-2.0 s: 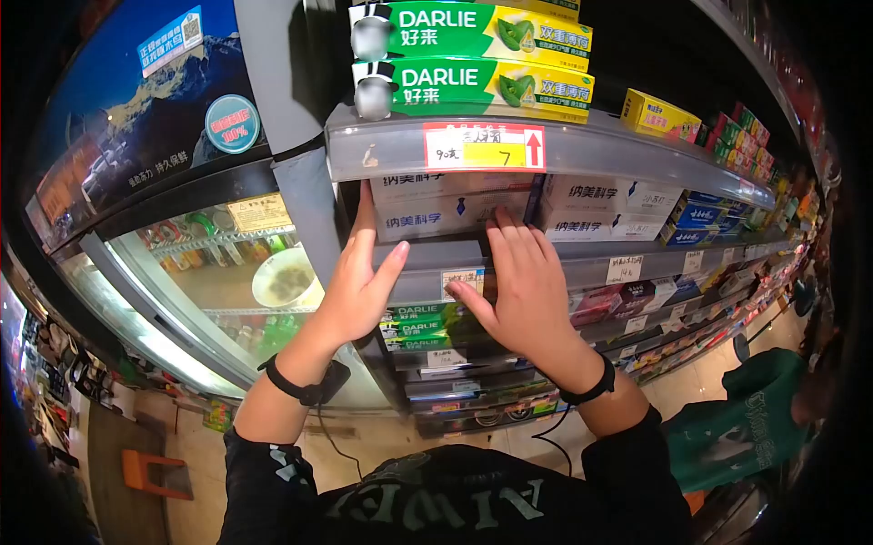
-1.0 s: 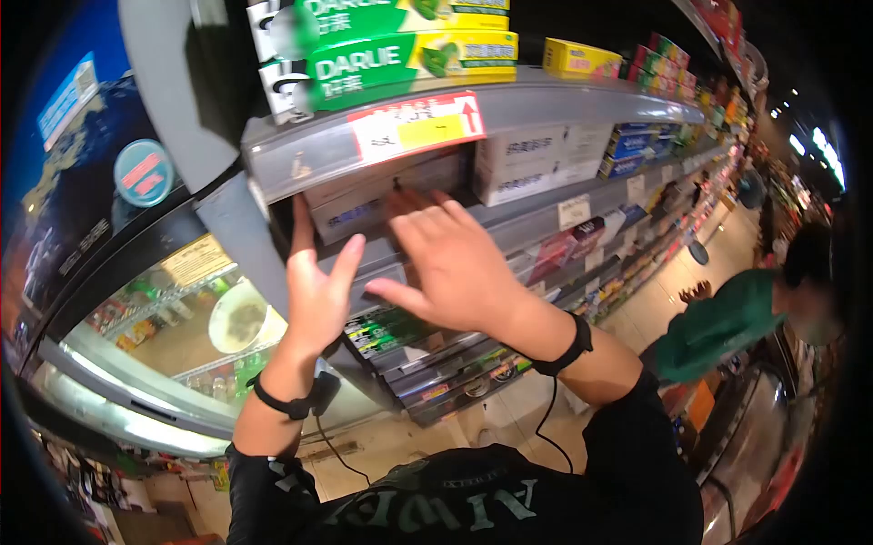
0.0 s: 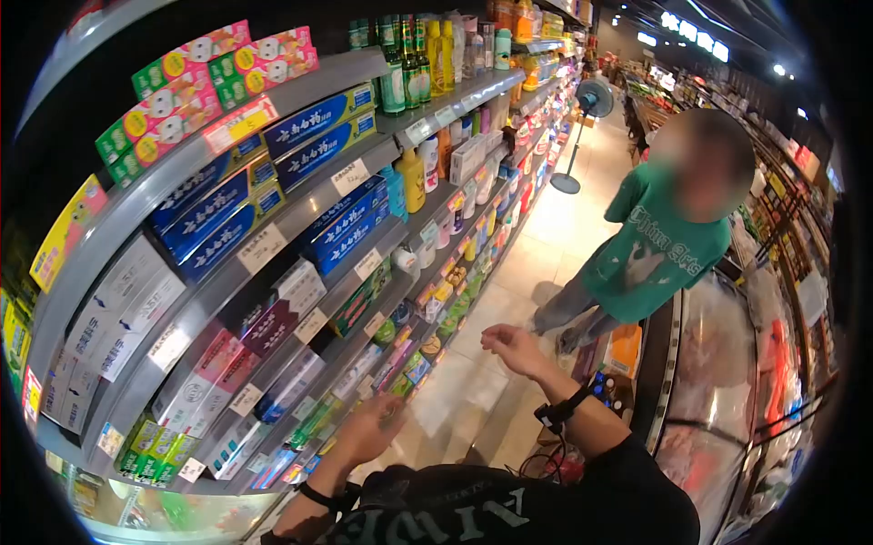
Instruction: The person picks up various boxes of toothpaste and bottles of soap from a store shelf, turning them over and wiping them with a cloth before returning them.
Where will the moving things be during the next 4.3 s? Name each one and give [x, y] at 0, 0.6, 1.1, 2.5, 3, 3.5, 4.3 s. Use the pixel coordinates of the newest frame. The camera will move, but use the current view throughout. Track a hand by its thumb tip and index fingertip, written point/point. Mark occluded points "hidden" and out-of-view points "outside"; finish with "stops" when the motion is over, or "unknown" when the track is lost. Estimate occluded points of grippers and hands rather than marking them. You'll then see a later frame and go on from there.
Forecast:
stack of white toothpaste boxes: [467, 159] [467, 159] [467, 159] [492, 149] [470, 181] [409, 300] [163, 540]
left hand: [404, 418]/[398, 396] [444, 267]/[445, 261] [459, 218]/[457, 218] [497, 160]/[470, 156] [467, 209]/[430, 197] [416, 347]/[364, 353] unknown
right hand: [485, 340]/[483, 337] [552, 215]/[547, 215] [505, 160]/[499, 164] [505, 159]/[501, 140] [494, 193]/[492, 167] [456, 296]/[434, 260] outside/[165, 508]

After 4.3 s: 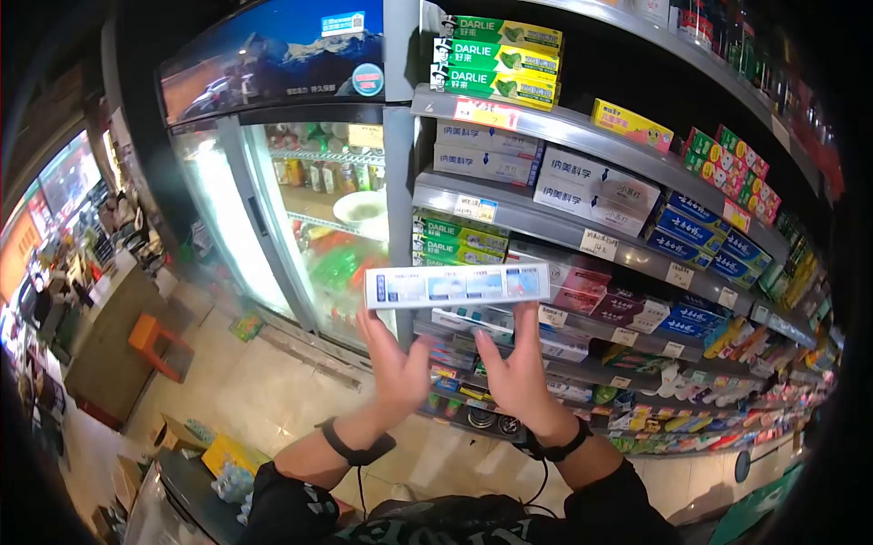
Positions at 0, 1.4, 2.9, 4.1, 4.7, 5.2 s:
stack of white toothpaste boxes: [457, 285] [464, 155] [479, 158] stops
left hand: [420, 336]/[378, 288] [419, 149]/[419, 141] [429, 127]/[448, 131] [403, 269]/[397, 252] [603, 452]/[609, 442] [658, 451]/[666, 441]
right hand: [480, 335]/[520, 287] [487, 173]/[513, 166] [484, 199]/[522, 171] [566, 406]/[592, 396] [642, 466]/[652, 461] [702, 468]/[708, 465]

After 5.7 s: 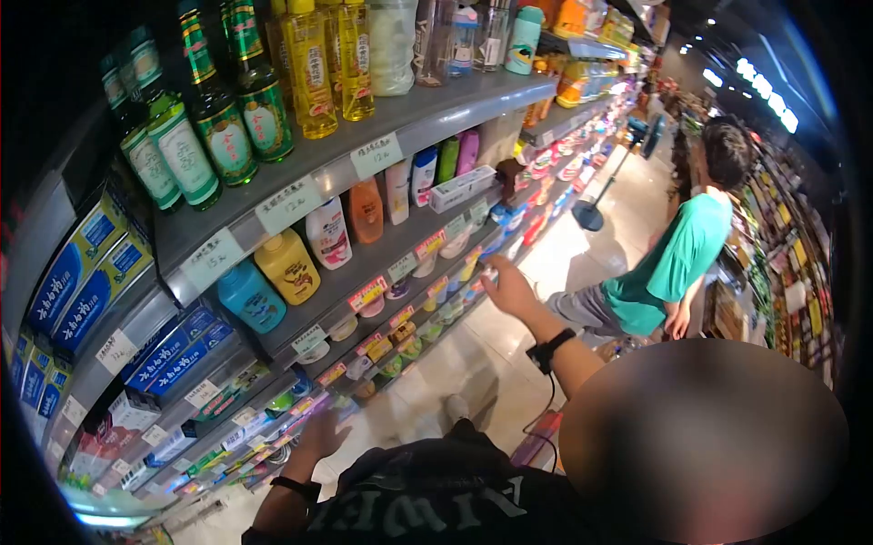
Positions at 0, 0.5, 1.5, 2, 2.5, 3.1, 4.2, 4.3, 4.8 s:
white toothpaste box: [462, 188] [464, 185] outside outside hidden hidden hidden hidden hidden
left hand: [349, 427]/[343, 411] [390, 528]/[383, 531] outside unknown
right hand: [482, 279]/[488, 259] [464, 190]/[453, 176] outside outside unknown

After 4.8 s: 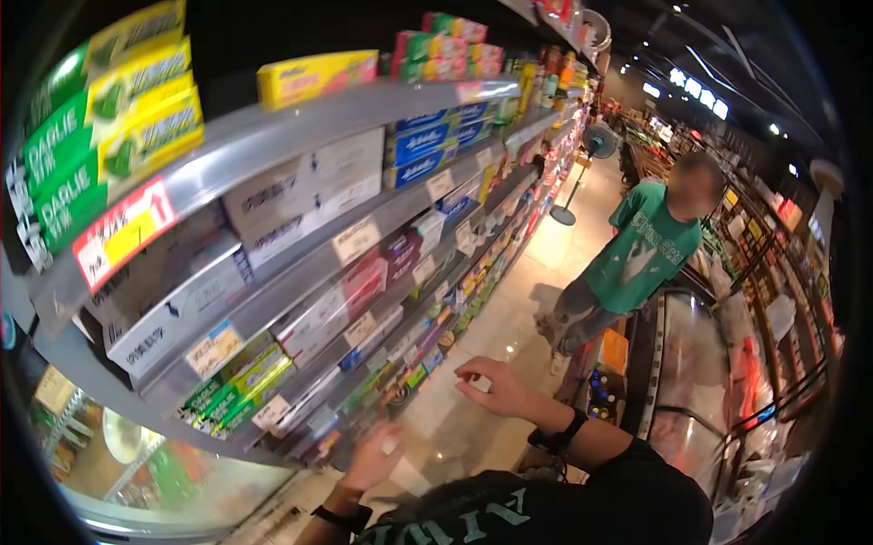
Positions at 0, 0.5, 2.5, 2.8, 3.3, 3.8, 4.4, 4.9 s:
pink and green toothpaste box: [454, 26] [454, 26] [454, 26] [454, 26] [454, 26] [454, 26] [474, 31] [442, 29]
left hand: [405, 443]/[399, 428] [511, 412]/[508, 398] [492, 509]/[489, 511] [471, 475]/[467, 479] [458, 375]/[450, 375] [509, 228]/[509, 225] [513, 56]/[516, 35] [472, 41]/[443, 13]
right hand: [459, 389]/[457, 375] [731, 326]/[711, 297] [554, 316]/[556, 320] [553, 325]/[553, 328] [531, 333]/[527, 329] [523, 301]/[514, 296] [529, 295]/[520, 291] [532, 299]/[525, 296]

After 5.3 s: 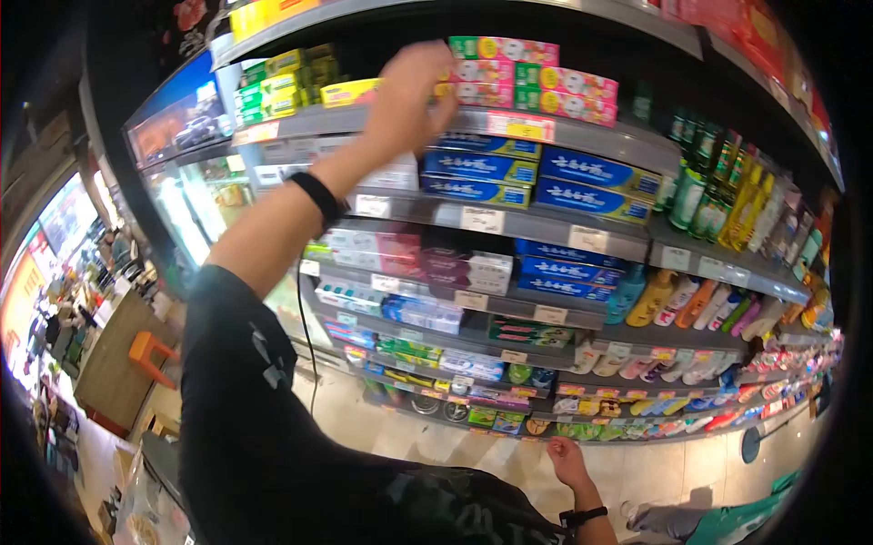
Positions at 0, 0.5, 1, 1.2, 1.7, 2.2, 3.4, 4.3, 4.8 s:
blue pump soap bottle: hidden hidden hidden hidden hidden hidden hidden [586, 410] [641, 405]
left hand: [461, 107]/[462, 79] [392, 356]/[395, 344] [372, 395]/[373, 388] [394, 392]/[397, 384] [481, 426]/[482, 416] [539, 422]/[537, 414] [546, 370]/[546, 374] [581, 413]/[586, 405] [640, 392]/[635, 369]
right hand: [550, 447]/[554, 440] [541, 423]/[544, 417] [477, 420]/[482, 412] [479, 424]/[484, 414] [559, 434]/[561, 425] [576, 437]/[575, 429] [597, 494]/[601, 491] [590, 437]/[598, 406] [638, 430]/[636, 392]

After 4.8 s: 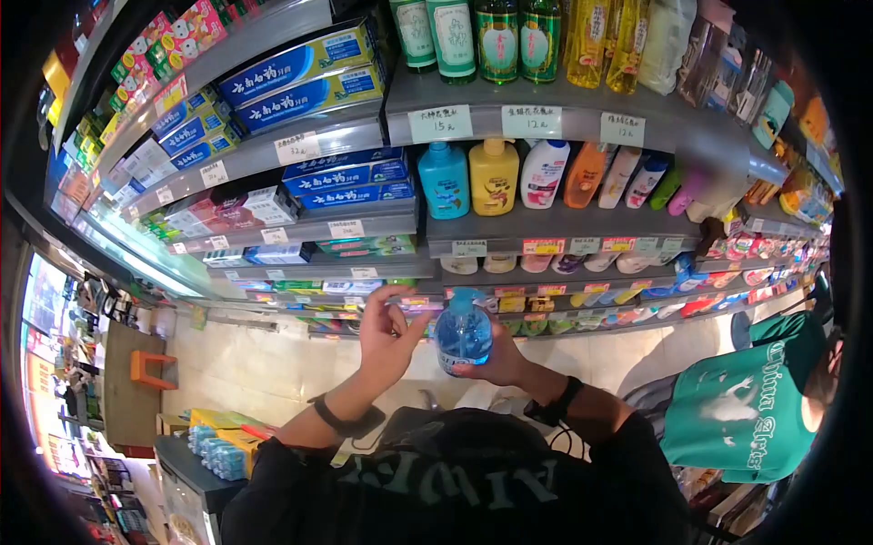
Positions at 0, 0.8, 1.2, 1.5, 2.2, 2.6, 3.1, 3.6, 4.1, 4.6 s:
blue pump soap bottle: [462, 335] [425, 339] [425, 326] [468, 329] [462, 359] [428, 381] [370, 392] [403, 428] [482, 456] [454, 433]
dark brown cloth: [711, 234] [711, 234] [711, 234] [712, 231] [693, 277] [467, 405] [378, 437] [429, 456] [515, 458] [479, 460]
left hand: [434, 324]/[421, 292] [410, 354]/[437, 331] [414, 336]/[428, 308] [465, 342]/[463, 310] [472, 372]/[460, 340] [426, 394]/[439, 360] [364, 418]/[382, 387] [409, 466]/[409, 401] [478, 490]/[473, 413] [454, 464]/[453, 408]
right hand: [454, 372]/[458, 315] [513, 355]/[524, 336] [694, 284]/[690, 282] [705, 238]/[714, 237] [718, 270]/[715, 262] [479, 404]/[470, 396] [367, 457]/[366, 436] [420, 479]/[415, 464] [531, 463]/[513, 422] [486, 469]/[490, 430]

